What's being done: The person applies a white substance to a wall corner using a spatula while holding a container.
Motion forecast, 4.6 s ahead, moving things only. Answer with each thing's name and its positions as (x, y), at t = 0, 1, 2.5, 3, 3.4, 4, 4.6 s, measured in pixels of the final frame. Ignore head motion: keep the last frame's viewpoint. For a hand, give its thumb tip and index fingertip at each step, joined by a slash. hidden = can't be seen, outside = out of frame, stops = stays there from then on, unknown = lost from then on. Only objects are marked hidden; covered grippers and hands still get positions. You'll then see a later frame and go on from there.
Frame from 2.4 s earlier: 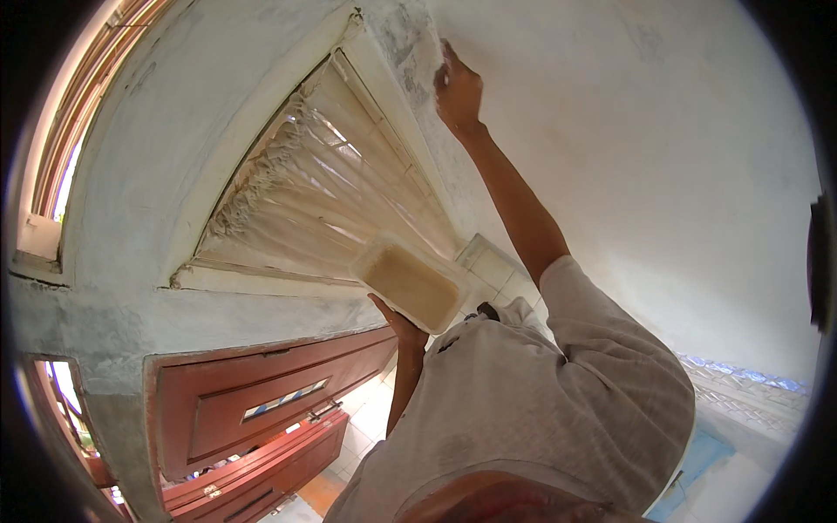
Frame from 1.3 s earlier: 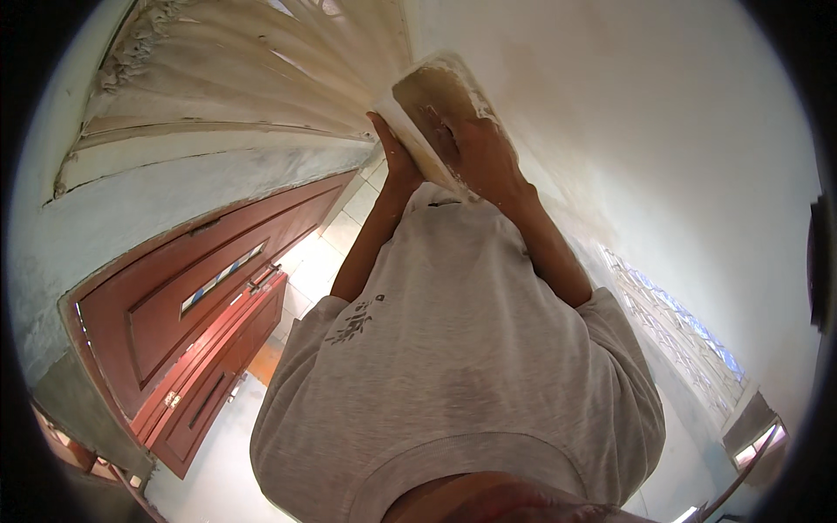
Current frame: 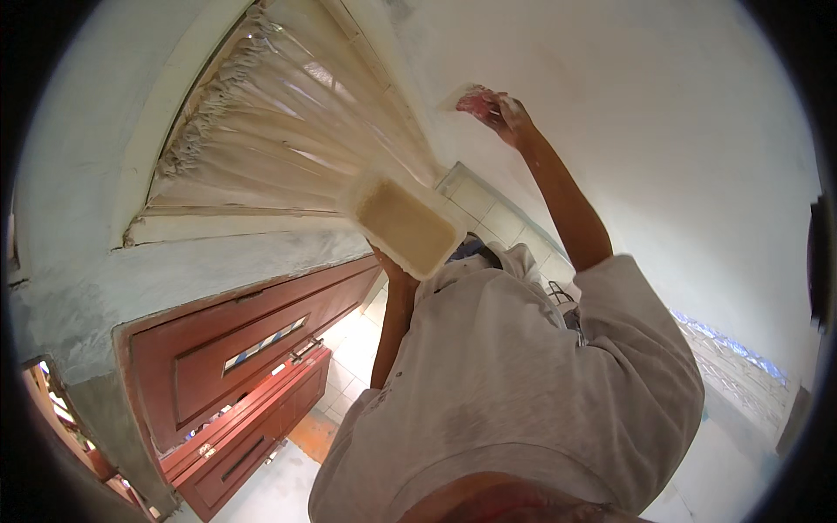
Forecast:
rectangular plastic container: (404, 226) (393, 238) hidden hidden (375, 252) (385, 251) (382, 242)
red plastic spatula: (472, 101) (466, 67) (448, 17) (446, 92) (457, 55) (461, 62) (442, 47)
left hand: (378, 228)/(393, 210) (366, 250)/(382, 229) unknown
right hand: (490, 94)/(481, 96) (472, 67)/(470, 61) (466, 6)/(456, 11) (462, 84)/(451, 87) (471, 52)/(460, 48) (475, 55)/(461, 55) (439, 48)/(444, 48)

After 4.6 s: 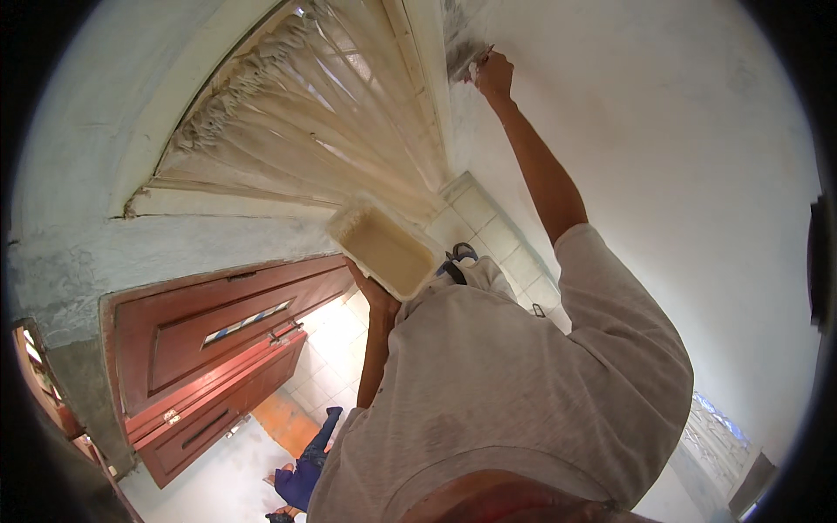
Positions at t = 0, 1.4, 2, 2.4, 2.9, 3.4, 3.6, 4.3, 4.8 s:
rectangular plastic container: (385, 247) (425, 214) (445, 217) (457, 197) (450, 200) (396, 224) (394, 222) (398, 220) (402, 208)
red plastic spatula: (477, 61) (500, 163) (466, 216) (516, 191) (525, 142) (472, 16) (455, 56) (488, 33) (488, 7)
left hand: (348, 259)/(370, 235) (367, 210)/(399, 193) (393, 202)/(433, 184) (407, 187)/(444, 176) (408, 196)/(442, 181) (369, 230)/(391, 213) (371, 227)/(390, 212) (370, 224)/(388, 206) (373, 212)/(396, 192)
right hand: (474, 62)/(479, 63) (512, 176)/(514, 168) (480, 218)/(485, 213) (543, 198)/(521, 184) (555, 156)/(546, 135) (466, 31)/(480, 6) (455, 67)/(465, 37) (480, 37)/(488, 14) (486, 12)/outside

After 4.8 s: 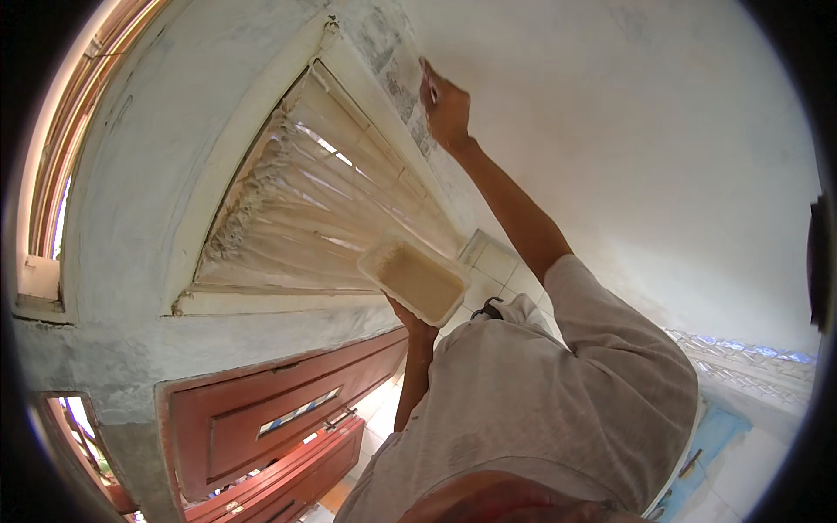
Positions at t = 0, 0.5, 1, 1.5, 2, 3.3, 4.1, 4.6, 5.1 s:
rectangular plastic container: (415, 278) (413, 275) (413, 277) (408, 285) (409, 288) (410, 297) (402, 303) (404, 302) (415, 288)
red plastic spatula: (425, 78) (423, 62) (431, 87) (441, 132) (440, 157) (438, 104) (408, 163) (414, 172) (467, 208)
left hand: (390, 289)/(406, 266) (388, 286)/(405, 263) (388, 287)/(404, 264) (392, 295)/(397, 277) (390, 302)/(398, 284) (388, 312)/(399, 292) (384, 319)/(397, 298) (382, 318)/(396, 295) (380, 299)/(395, 277)
right hand: (425, 84)/(423, 57) (416, 78)/(416, 50) (425, 94)/(424, 70) (443, 129)/(442, 113) (439, 153)/(439, 137) (438, 123)/(435, 105) (419, 167)/(416, 153) (421, 176)/(419, 161) (485, 200)/(484, 182)

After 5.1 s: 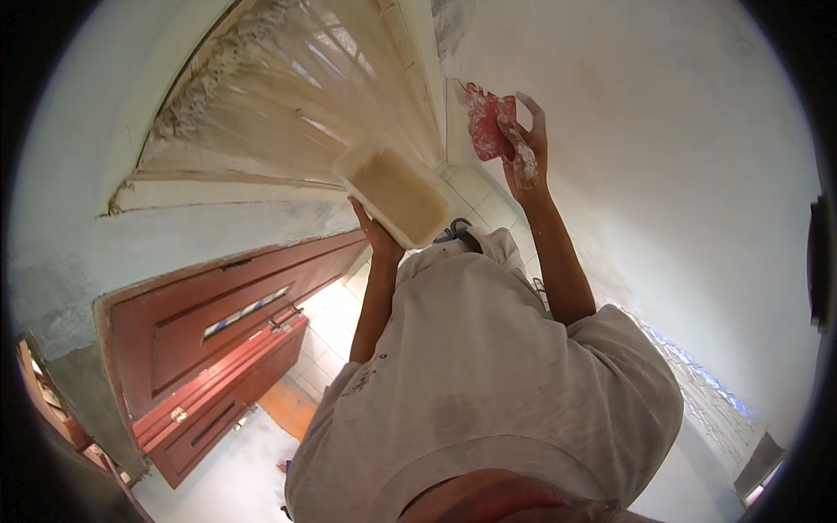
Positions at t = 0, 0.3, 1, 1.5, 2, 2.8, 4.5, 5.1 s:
rectangular plastic container: (394, 194) (421, 180) (428, 181) (433, 185) (435, 184) (445, 191) (452, 208) (458, 211)
red plastic spatula: (480, 122) (483, 151) (446, 177) (449, 181) (433, 194) (460, 189) (476, 183) (472, 183)
left hand: (353, 200)/(374, 177) (370, 181)/(402, 162) (374, 184)/(410, 159) (376, 186)/(412, 161) (379, 186)/(416, 163) (383, 187)/(422, 165) (391, 182)/(435, 168) (395, 180)/(438, 170)
right hand: (504, 120)/(506, 101) (514, 150)/(519, 128) (445, 190)/(441, 170) (444, 185)/(445, 173) (441, 189)/(440, 176) (481, 188)/(485, 167) (499, 166)/(493, 157) (491, 158)/(491, 157)

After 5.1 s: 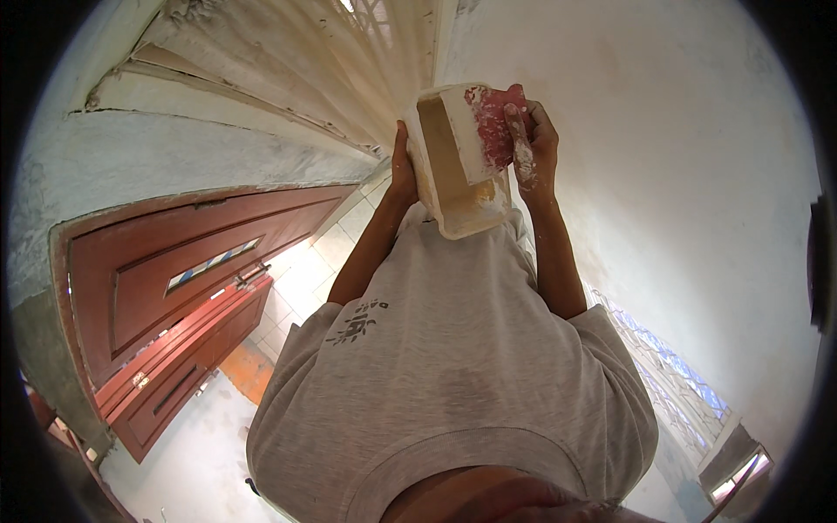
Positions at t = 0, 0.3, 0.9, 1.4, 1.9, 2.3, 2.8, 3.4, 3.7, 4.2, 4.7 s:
rectangular plastic container: (458, 162) (459, 162) (461, 160) (467, 172) (453, 159) (441, 138) (445, 140) (437, 126) (452, 112) (415, 128) (406, 131)
red plastic spatula: (484, 129) (483, 129) (485, 125) (489, 75) (530, 53) (489, 134) (464, 142) (507, 119) (532, 104) outside outside
right hand: (509, 107)/(505, 108) (508, 105)/(504, 106) (509, 103)/(505, 108) (513, 61)/(512, 65) (556, 69)/(554, 61) (502, 137)/(510, 128) (467, 139)/(473, 128) (526, 123)/(530, 120) (557, 111)/(557, 105) outside outside

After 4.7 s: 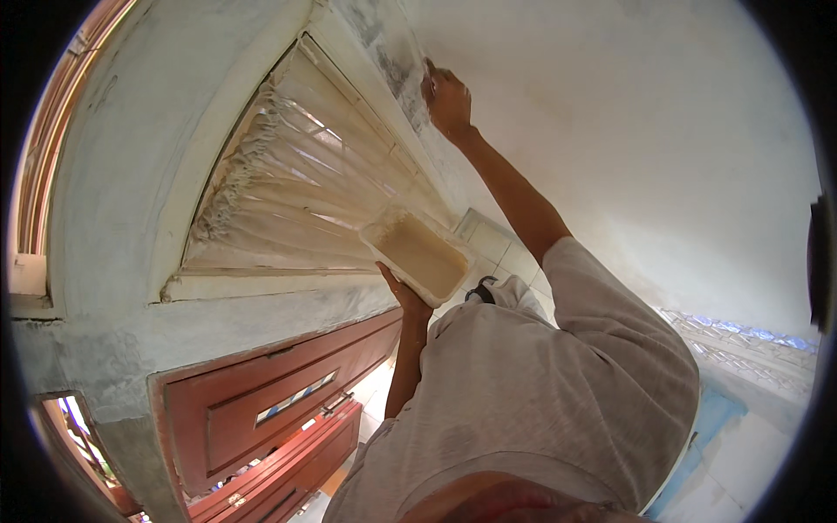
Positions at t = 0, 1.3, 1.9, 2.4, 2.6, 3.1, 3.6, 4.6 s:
rectangular plastic container: (418, 255) (422, 245) (412, 258) (417, 253) (415, 254) (412, 258) (408, 261) (405, 290)
red plastic spatula: (425, 68) (384, 59) (411, 70) (406, 41) (368, 68) (394, 39) (428, 74) (438, 127)
right hand: (421, 85)/(422, 66) (387, 82)/(387, 62) (408, 90)/(410, 76) (405, 58)/(409, 46) (372, 88)/(373, 76) (398, 61)/(395, 38) (432, 86)/(436, 80) (435, 120)/(437, 129)

